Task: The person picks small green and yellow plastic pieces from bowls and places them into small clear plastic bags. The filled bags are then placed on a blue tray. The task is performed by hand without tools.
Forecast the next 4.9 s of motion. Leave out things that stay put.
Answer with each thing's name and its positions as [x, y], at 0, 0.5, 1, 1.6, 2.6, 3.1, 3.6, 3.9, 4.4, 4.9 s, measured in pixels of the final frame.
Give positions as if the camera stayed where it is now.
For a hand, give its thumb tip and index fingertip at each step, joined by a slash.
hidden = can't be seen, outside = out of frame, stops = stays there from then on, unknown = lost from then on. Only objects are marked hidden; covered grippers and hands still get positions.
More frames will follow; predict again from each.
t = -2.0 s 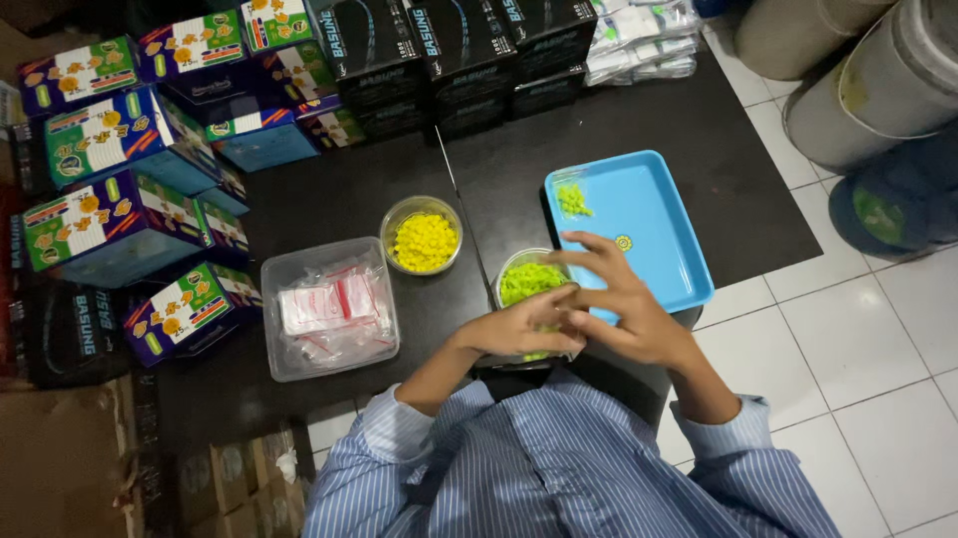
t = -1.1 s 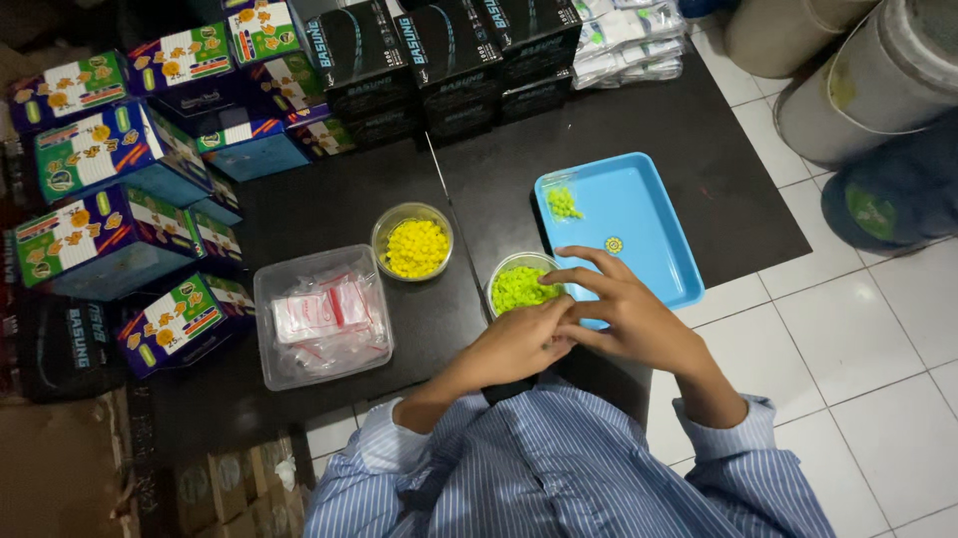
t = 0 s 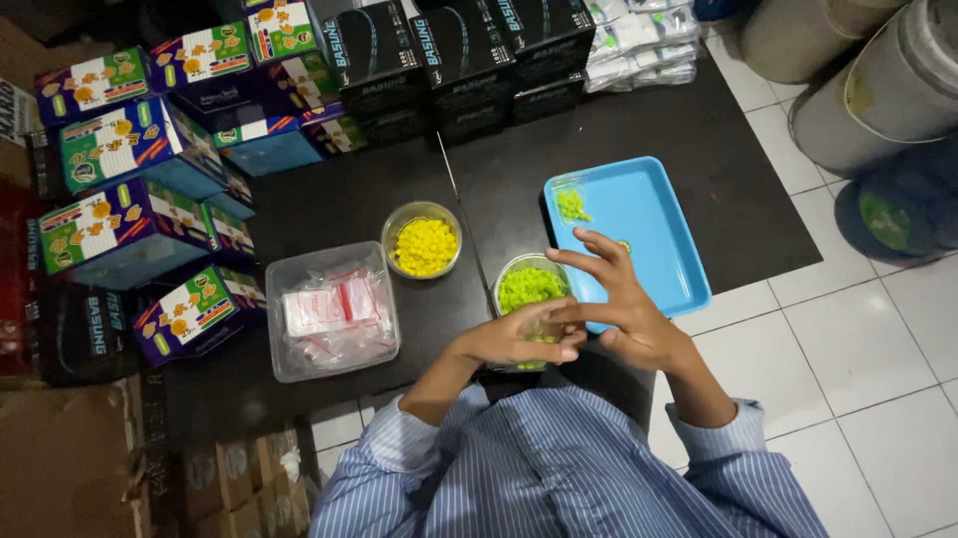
small clear zip bag of green pieces: [539, 347] [538, 341] [552, 342] [555, 315] [547, 312] [589, 297] [579, 206] [572, 203] [576, 201] [574, 192]
left hand: [576, 358]/[587, 339] [574, 340]/[591, 323] [567, 319]/[598, 307] [548, 290]/[574, 294] [579, 305]/[577, 304] [578, 295]/[575, 297] [577, 206]/[561, 176] [579, 250]/[579, 241] [583, 260]/[578, 240] [583, 244]/[579, 245]
right hand: [602, 348]/[543, 322] [556, 315]/[564, 321] [560, 320]/[568, 329] [582, 298]/[592, 254] [590, 296]/[625, 305] [617, 277]/[654, 296] [605, 203]/[620, 174] [593, 196]/[595, 180] [578, 229]/[595, 210] [576, 218]/[582, 184]

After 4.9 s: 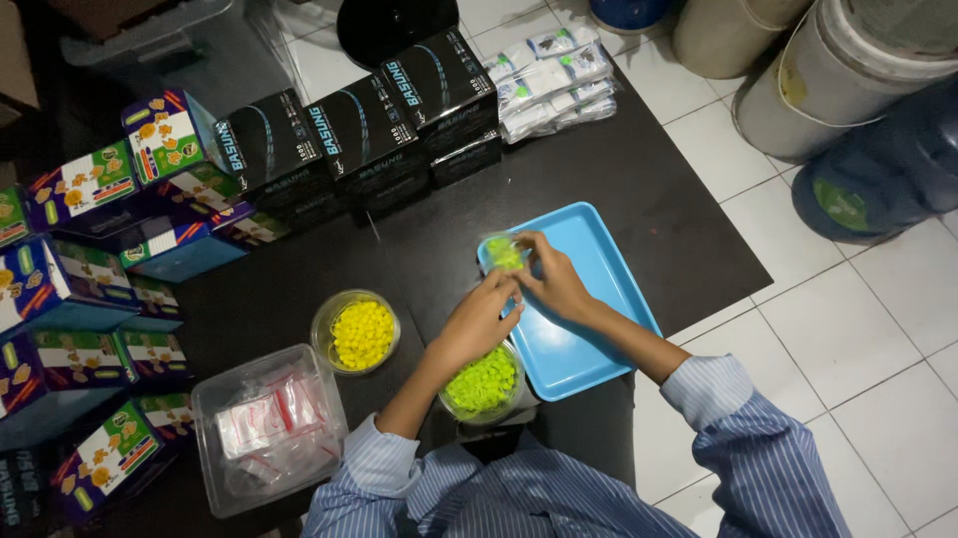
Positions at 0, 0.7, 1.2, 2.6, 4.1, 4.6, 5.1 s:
small clear zip bag of green pieces: [504, 251] [471, 262] stops
small clear zip bag with red seal: hidden hidden hidden [448, 385] [455, 408] [439, 429] [455, 418]
left hand: [522, 305]/[518, 305] [467, 400]/[468, 382] [391, 394]/[391, 355] [394, 377]/[394, 364] [443, 408]/[442, 410] [430, 411]/[435, 417] [487, 461]/[483, 395]
right hand: [515, 272]/[515, 237] [577, 340]/[585, 306] [584, 401]/[585, 392] [462, 372]/[466, 373] [469, 394]/[479, 392] [460, 434]/[442, 426] [448, 439]/[456, 432]

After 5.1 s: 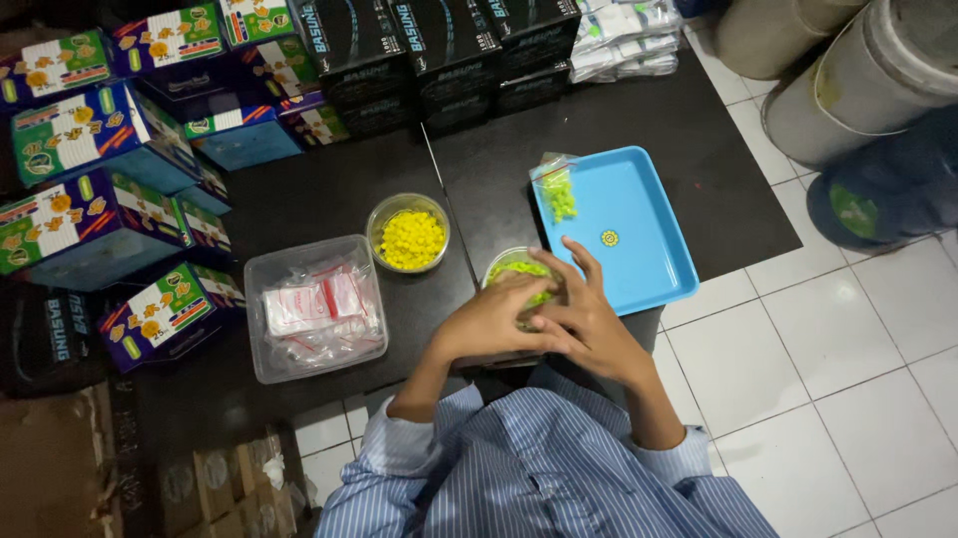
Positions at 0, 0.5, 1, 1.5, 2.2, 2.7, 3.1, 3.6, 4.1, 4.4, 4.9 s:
small clear zip bag with red seal: [533, 309] [540, 316] [525, 298] [496, 285] [508, 286] [510, 293] [492, 282] [493, 286] [519, 296] [519, 299] [523, 291]
pinch of green plastic pieces: hidden hidden hidden hidden hidden hidden hidden hidden [539, 292] [567, 293] [560, 276]
left hand: [563, 348]/[558, 295] [562, 345]/[541, 326] [542, 300]/[524, 294] [525, 286]/[512, 283] [529, 297]/[516, 288] [530, 301]/[518, 294] [516, 287]/[502, 281] [511, 290]/[503, 285] [536, 312]/[528, 295] [524, 306]/[524, 296] [555, 311]/[537, 280]
right hand: [530, 322]/[530, 325] [541, 349]/[536, 338] [542, 296]/[530, 287] [535, 299]/[532, 295] [525, 296]/[525, 286] [537, 282]/[539, 270] [554, 276]/[550, 266] [539, 299]/[533, 296] [537, 299]/[537, 286] [566, 304]/[567, 295] [556, 291]/[553, 277]

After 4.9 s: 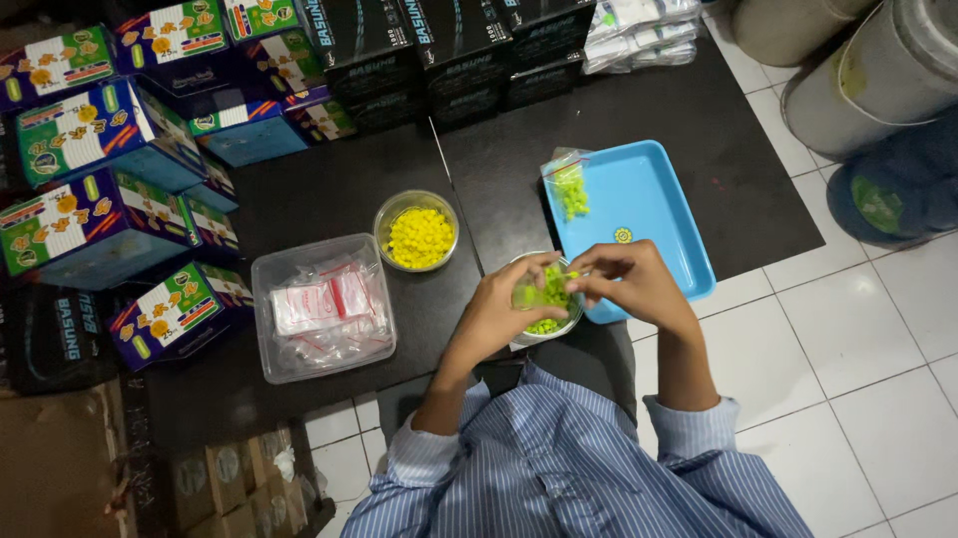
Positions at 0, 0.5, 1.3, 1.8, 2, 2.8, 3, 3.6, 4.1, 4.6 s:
small clear zip bag with red seal: [534, 290] [530, 293] [539, 301] [548, 306] [549, 303] [512, 300] [519, 297] [496, 308] [482, 297] [521, 296]
pinch of green plastic pieces: [573, 275] [592, 263] [542, 299] hidden hidden hidden hidden hidden hidden hidden
left hand: [568, 311]/[549, 279] [534, 295]/[536, 289] [577, 316]/[562, 298] [573, 328]/[574, 299] [573, 329]/[570, 301] [508, 255]/[515, 266] [492, 247]/[512, 256] [486, 266]/[499, 275] [503, 285]/[507, 287] [541, 306]/[529, 292]
right hand: [569, 290]/[566, 276] [581, 279]/[582, 263] [548, 310]/[546, 295] [565, 355]/[552, 312] [561, 349]/[554, 321] [641, 261]/[633, 250] [556, 303]/[548, 285] [569, 283]/[567, 271] [545, 302]/[532, 294] [535, 295]/[538, 283]

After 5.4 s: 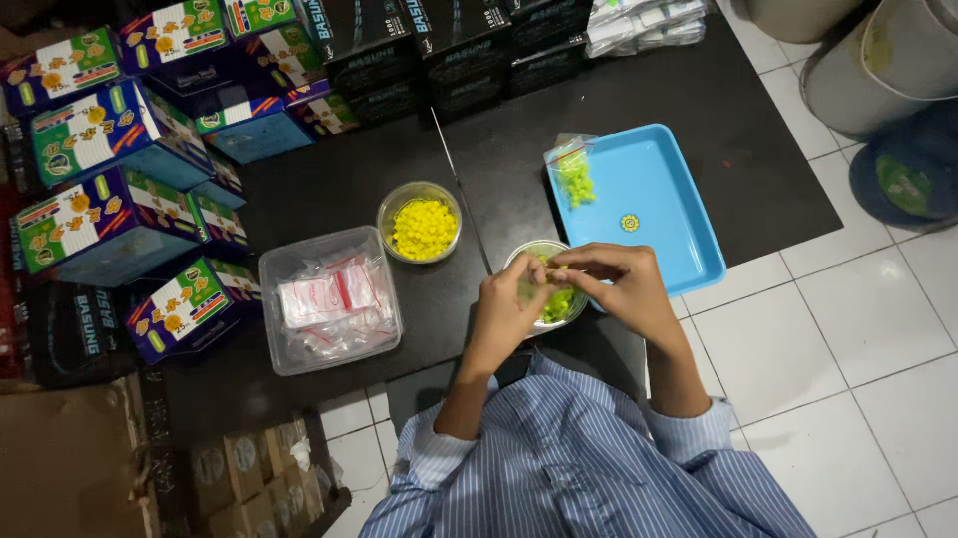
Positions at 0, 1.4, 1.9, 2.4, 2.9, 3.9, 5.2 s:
small clear zip bag with red seal: [533, 287] [550, 301] [549, 298] [550, 297] [547, 301] [498, 281] [517, 286]
pinch of green plastic pieces: [545, 263] [560, 285] hidden hidden hidden hidden hidden
left hand: [556, 290]/[541, 283] [580, 323]/[570, 280] [562, 306]/[558, 276] [577, 299]/[561, 275] [577, 303]/[564, 282] [525, 269]/[510, 266] [549, 285]/[531, 276]
right hand: [560, 276]/[553, 261] [550, 293]/[566, 276] [557, 302]/[549, 296] [591, 304]/[562, 298] [569, 316]/[562, 300] [552, 309]/[543, 301] [545, 292]/[542, 281]

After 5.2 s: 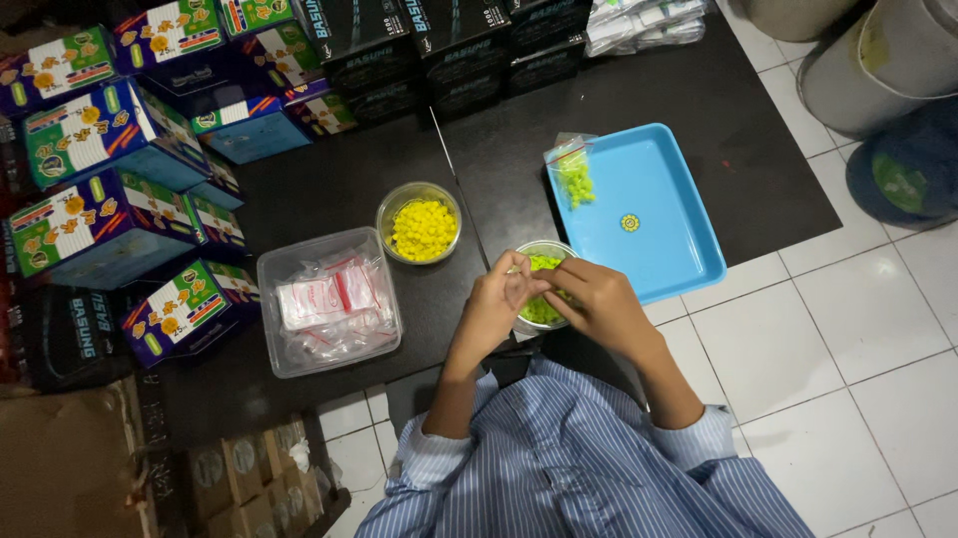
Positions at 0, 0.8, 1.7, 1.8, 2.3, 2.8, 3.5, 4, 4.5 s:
small clear zip bag with red seal: [516, 287] [529, 296] [534, 303] [535, 303] [536, 308] [545, 306] [548, 308] [548, 309] [552, 316]
pinch of green plastic pieces: hidden [598, 259] [541, 302] [544, 306] [546, 316] hidden hidden hidden hidden
left hand: [549, 286]/[531, 278] [548, 296]/[539, 290] [565, 309]/[551, 298] [566, 313]/[553, 299] [572, 319]/[556, 302] [565, 316]/[553, 301] [572, 313]/[554, 310] [572, 317]/[561, 300] [580, 331]/[561, 307]
right hand: [545, 293]/[542, 282] [591, 269]/[592, 253] [552, 307]/[545, 300] [556, 309]/[551, 305] [565, 319]/[561, 324] [560, 314]/[561, 312] [566, 304]/[559, 256] [557, 300]/[557, 286] [564, 313]/[566, 312]

